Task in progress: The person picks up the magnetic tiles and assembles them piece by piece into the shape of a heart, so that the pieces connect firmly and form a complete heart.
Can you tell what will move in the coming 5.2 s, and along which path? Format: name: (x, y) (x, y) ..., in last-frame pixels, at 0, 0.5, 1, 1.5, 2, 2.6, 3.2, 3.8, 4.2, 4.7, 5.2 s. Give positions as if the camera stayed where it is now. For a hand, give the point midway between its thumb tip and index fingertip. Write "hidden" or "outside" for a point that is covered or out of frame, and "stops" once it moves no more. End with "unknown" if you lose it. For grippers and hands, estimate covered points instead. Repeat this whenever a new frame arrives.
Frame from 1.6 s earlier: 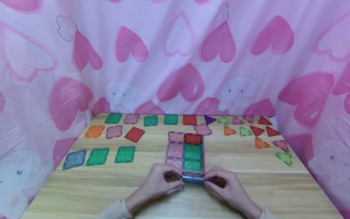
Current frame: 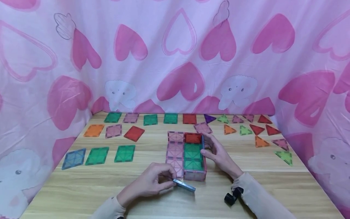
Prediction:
magnetic tile box: (186, 156) (186, 155) (190, 155) (200, 155) stops
blue square tile: (184, 186) (173, 174) (179, 174) (189, 174) stops
green square tile: (171, 119) (171, 119) (171, 119) (171, 119) (172, 117) (169, 127) (167, 129) (174, 146) (178, 146) stops
red square tile: (134, 133) (134, 133) (134, 133) (134, 133) (134, 133) (134, 133) (134, 133) (134, 133) (134, 133) (134, 133) (142, 134)
left hand: (175, 184) (164, 175) (169, 174) (171, 155) (173, 126) (175, 130) (171, 127) (174, 144) (178, 143) (161, 128) (144, 134)
right hand: (203, 142) (203, 141) (207, 140) (217, 139) stops

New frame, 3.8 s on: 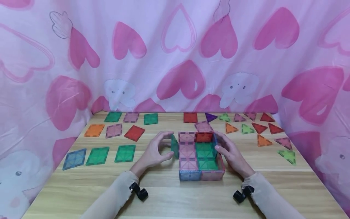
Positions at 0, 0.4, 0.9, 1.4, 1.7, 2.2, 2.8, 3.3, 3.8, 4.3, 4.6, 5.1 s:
magnetic tile box: (200, 156) (200, 156) (200, 156) (200, 156) (200, 156) (200, 156) (200, 156) (196, 156) (185, 156) stops
blue square tile: (190, 176) (190, 176) (190, 176) (190, 176) (190, 176) (190, 176) (191, 176) (186, 176) (175, 175) stops
green square tile: (174, 146) (178, 146) (178, 146) (178, 146) (178, 146) (178, 146) (178, 142) (175, 141) (166, 141) stops
red square tile: (135, 133) (135, 133) (135, 133) (141, 134) (153, 143) (165, 160) (178, 164) (174, 164) (164, 162) stops
pink square tile: (203, 127) (203, 127) (203, 127) (203, 127) (203, 127) (203, 127) (203, 127) (203, 127) (204, 128) (206, 133) (210, 131) (197, 135)
left hand: (174, 144) (178, 143) (161, 128) (144, 134) (155, 142) (166, 159) (177, 163) (174, 161) (166, 157) (168, 158) stops
right hand: (217, 139) (217, 139) (216, 139) (216, 139) (217, 139) (216, 139) (217, 139) (218, 151) (210, 135) (210, 140) (211, 132) (200, 134)

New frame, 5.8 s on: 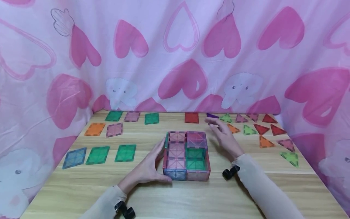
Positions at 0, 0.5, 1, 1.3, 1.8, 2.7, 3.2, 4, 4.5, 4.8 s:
red square tile: (191, 118) (192, 118) (202, 128) (205, 130) (213, 128) (202, 157) stops
green square tile: (151, 119) (151, 119) (151, 119) (151, 119) (151, 119) (151, 119) (151, 119) (152, 119) (159, 123) (160, 126)
left hand: (170, 158) (169, 158) (170, 158) (170, 158) (169, 158) (171, 157) (168, 155) (160, 124) (165, 128) (165, 130)
right hand: (208, 123) (200, 124) (205, 134) (206, 132) (215, 127) (203, 158) (209, 156) stops

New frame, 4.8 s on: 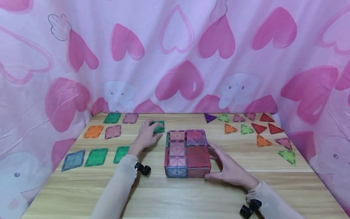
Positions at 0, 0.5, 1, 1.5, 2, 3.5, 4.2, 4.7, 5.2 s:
magnetic tile box: (188, 154) (188, 154) (188, 154) (188, 154) (188, 154) (188, 154) (188, 154) (187, 153) (176, 145)
blue square tile: (177, 173) (177, 173) (177, 173) (177, 173) (177, 173) (177, 173) (177, 173) (178, 171) (165, 161)
pink square tile: (196, 137) (196, 137) (196, 137) (196, 137) (196, 137) (196, 137) (196, 137) (196, 136) (186, 129)
red square tile: (199, 157) (199, 157) (199, 157) (199, 157) (199, 157) (199, 157) (199, 157) (198, 155) (187, 146)
green square tile: (157, 127) (159, 132) (173, 132) (177, 137) (177, 137) (177, 137) (177, 137) (176, 136) (167, 129)
green square tile: (121, 154) (121, 154) (121, 154) (121, 154) (121, 154) (157, 153) (177, 156) (176, 155) (166, 146)
left hand: (163, 131) (159, 132) (173, 132) (177, 136) (159, 131) (162, 154) (180, 158) (173, 154) (165, 148)
right hand: (206, 158) (206, 158) (207, 158) (207, 158) (207, 159) (207, 158) (207, 158) (205, 158) (194, 151)

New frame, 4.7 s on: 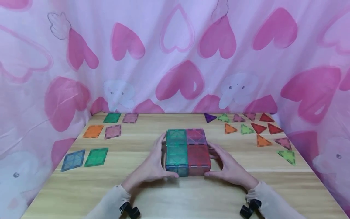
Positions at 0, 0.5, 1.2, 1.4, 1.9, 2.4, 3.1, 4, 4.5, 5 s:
magnetic tile box: (188, 153) (177, 144) (160, 127) (159, 124) (156, 123) stops
blue square tile: (178, 171) (166, 161) (151, 139) (150, 137) (146, 135) stops
pink square tile: (196, 136) (187, 129) (169, 114) (168, 112) stops
red square tile: (199, 155) (187, 146) (169, 126) (167, 124) (165, 123) stops
green square tile: (177, 136) (167, 129) (153, 114) (151, 112) stops
green square tile: (177, 155) (166, 146) (151, 126) (150, 124) (148, 123) stops
orange triangle tile: (230, 129) (230, 129) (230, 129) (230, 129) (230, 129) (229, 129) (207, 138) (199, 144) (195, 148) (193, 152)
orange triangle tile: (262, 141) (262, 141) (262, 141) (262, 141) (262, 141) (262, 141) (262, 141) hidden hidden (243, 141)
left hand: (173, 154) (166, 148) (150, 131) (148, 130) (147, 128) (138, 122) (185, 144) (197, 151) (193, 151) (193, 157)
right hand: (206, 158) (195, 151) (175, 133) (175, 131) (208, 125) (233, 134) (211, 145) (250, 135) (255, 140) (241, 140)

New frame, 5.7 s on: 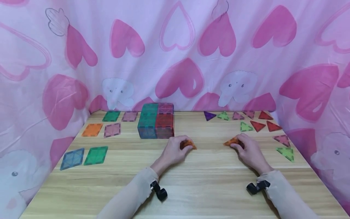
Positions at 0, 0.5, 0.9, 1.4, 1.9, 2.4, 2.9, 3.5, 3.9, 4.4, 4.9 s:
orange triangle tile: (189, 144) (193, 144) (196, 144) (194, 144) (194, 145) (194, 144) (194, 144) (194, 144) (194, 145) (211, 137) (202, 124)
orange triangle tile: (232, 142) (214, 142) (206, 142) (203, 144) (203, 144) (203, 143) (203, 143) (203, 143) (203, 144) (220, 138) (208, 128)
lime green triangle tile: (246, 127) (246, 127) (246, 127) (246, 129) (239, 132) (235, 139) (221, 145) (210, 147) (211, 147) (227, 143) (213, 134)
right hand: (233, 144) (214, 144) (204, 143) (241, 129) (240, 137) (237, 139) (222, 147) (213, 149) (216, 149) (232, 145) (217, 137)

